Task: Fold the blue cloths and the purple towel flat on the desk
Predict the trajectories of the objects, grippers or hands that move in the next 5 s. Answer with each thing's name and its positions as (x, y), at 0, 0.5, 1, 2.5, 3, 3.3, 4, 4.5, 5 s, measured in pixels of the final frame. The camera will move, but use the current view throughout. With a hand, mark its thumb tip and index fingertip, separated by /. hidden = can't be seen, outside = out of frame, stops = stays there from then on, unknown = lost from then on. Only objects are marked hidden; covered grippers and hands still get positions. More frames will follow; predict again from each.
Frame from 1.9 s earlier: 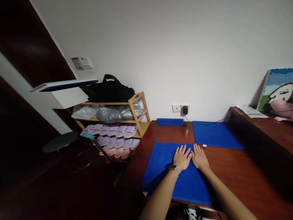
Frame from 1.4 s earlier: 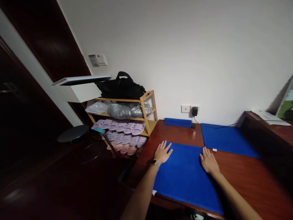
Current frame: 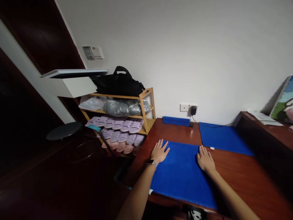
left hand: (169, 148)/(167, 142) (184, 149)/(182, 142) (171, 148)/(168, 142) (164, 163)/(158, 154) (179, 167)/(175, 155) (191, 177)/(188, 163) (162, 170)/(157, 159) (200, 181)/(197, 166) (165, 174)/(159, 161)
right hand: (198, 154)/(200, 147) (197, 152)/(200, 146) (197, 153)/(200, 147) (199, 169)/(203, 160) (200, 176)/(203, 165) (200, 176)/(203, 166) (200, 187)/(203, 174) (200, 186)/(202, 174) (200, 183)/(203, 172)

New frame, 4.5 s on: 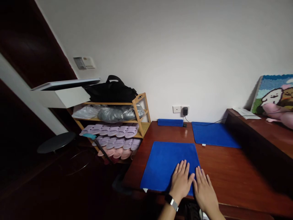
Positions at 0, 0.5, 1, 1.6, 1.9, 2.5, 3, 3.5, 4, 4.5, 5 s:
left hand: (192, 175)/(190, 162) (161, 174)/(155, 162) (173, 170)/(169, 158) (161, 163)/(158, 155) (160, 164)/(156, 155) (191, 160)/(188, 152) (161, 156)/(157, 149) (162, 155)/(158, 148) (182, 151)/(179, 144) (162, 148)/(159, 142) (179, 148)/(177, 142)
right hand: (193, 181)/(196, 170) (193, 178)/(196, 167) (193, 173)/(196, 163) (193, 174)/(196, 164) (192, 167)/(195, 158) (191, 161)/(193, 153) (191, 160)/(194, 153) (189, 150)/(193, 145) (190, 151)/(193, 145) (189, 149)/(192, 143) (188, 149)/(191, 143)

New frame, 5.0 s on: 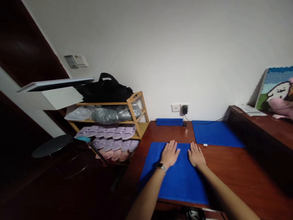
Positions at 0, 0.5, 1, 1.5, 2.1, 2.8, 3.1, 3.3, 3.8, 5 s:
blue cloth: (215, 133) (215, 133) (215, 133) (215, 133) (215, 133) (215, 133) (215, 133) (215, 133) (215, 133) (218, 143)
left hand: (179, 150)/(176, 142) (163, 150)/(159, 144) (158, 150)/(154, 144) (190, 158)/(186, 150) (157, 160)/(153, 152) (182, 170)/(180, 158) (153, 170)/(149, 159) (153, 170)/(150, 160) (184, 175)/(182, 162) (140, 176)/(140, 165)
right hand: (189, 150)/(191, 144) (189, 150)/(191, 144) (191, 153)/(193, 146) (191, 154)/(194, 147) (192, 157)/(194, 150) (192, 165)/(194, 155) (192, 164)/(195, 155) (193, 173)/(196, 162) (193, 179)/(196, 167) (205, 162)/(206, 153)

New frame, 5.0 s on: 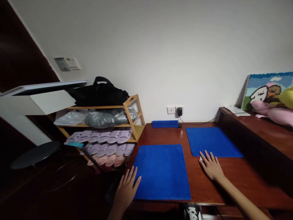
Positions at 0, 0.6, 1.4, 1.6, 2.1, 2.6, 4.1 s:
blue cloth: (161, 170) (161, 170) outside outside (220, 128) (219, 156) (211, 137)
blue cloth: (211, 142) (227, 167) (227, 167) (227, 167) (227, 167) hidden hidden
left hand: (138, 179)/(137, 168) (130, 207)/(133, 190) (116, 185)/(123, 175) (152, 168)/(155, 163) (189, 122)/(188, 120) (199, 178)/(202, 178) unknown
right hand: (200, 161)/(200, 152) (190, 207)/(184, 190) (247, 181)/(228, 165) (273, 165)/(253, 154) (258, 114)/(250, 112) (257, 178)/(251, 175) (204, 149)/(203, 143)

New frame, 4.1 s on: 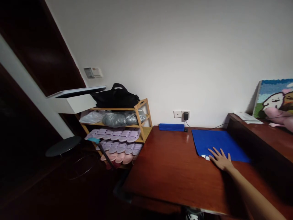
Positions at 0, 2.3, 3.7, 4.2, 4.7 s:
blue cloth: (172, 127) (171, 167) (181, 182) outside (195, 159)
right hand: (210, 155)/(209, 149) (193, 185)/(190, 182) (220, 198)/(221, 198) outside (288, 136)/(278, 136)

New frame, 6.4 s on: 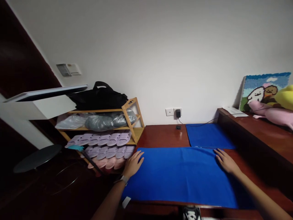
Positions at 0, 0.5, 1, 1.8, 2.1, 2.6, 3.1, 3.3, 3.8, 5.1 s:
left hand: (142, 158)/(144, 154) (144, 156)/(143, 150) (145, 157)/(142, 150) (145, 157)/(142, 150) (145, 157)/(142, 150) (145, 156)/(142, 149) (145, 158)/(145, 151) (149, 170)/(150, 160) unknown
right hand: (217, 156)/(215, 151) (218, 159)/(217, 152) (170, 156)/(171, 148) (219, 158)/(220, 151) (209, 154)/(211, 148) (205, 158)/(205, 150) (202, 157)/(203, 149) (168, 168)/(169, 158) (213, 170)/(213, 160) (227, 183)/(223, 172)

